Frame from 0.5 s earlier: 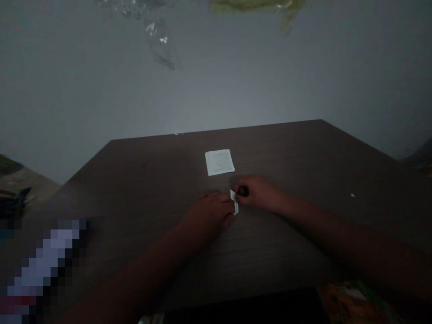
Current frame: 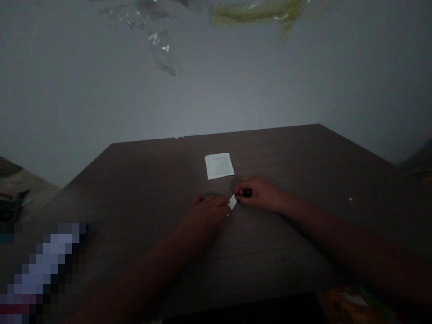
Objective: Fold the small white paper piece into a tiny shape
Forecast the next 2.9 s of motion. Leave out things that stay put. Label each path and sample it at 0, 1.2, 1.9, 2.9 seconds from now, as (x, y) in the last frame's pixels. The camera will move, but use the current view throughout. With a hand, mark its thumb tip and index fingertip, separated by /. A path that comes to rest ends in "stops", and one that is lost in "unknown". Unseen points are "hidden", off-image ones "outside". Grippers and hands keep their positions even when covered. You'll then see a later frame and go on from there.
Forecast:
small folded white paper: (232, 203) (227, 225) (228, 215) (227, 212)
left hand: (218, 218)/(230, 216) (225, 221)/(229, 223) (222, 211)/(223, 210) (220, 212)/(222, 212)
right hand: (236, 198)/(235, 198) (236, 188)/(236, 190) (232, 217)/(231, 216) (232, 222)/(230, 215)

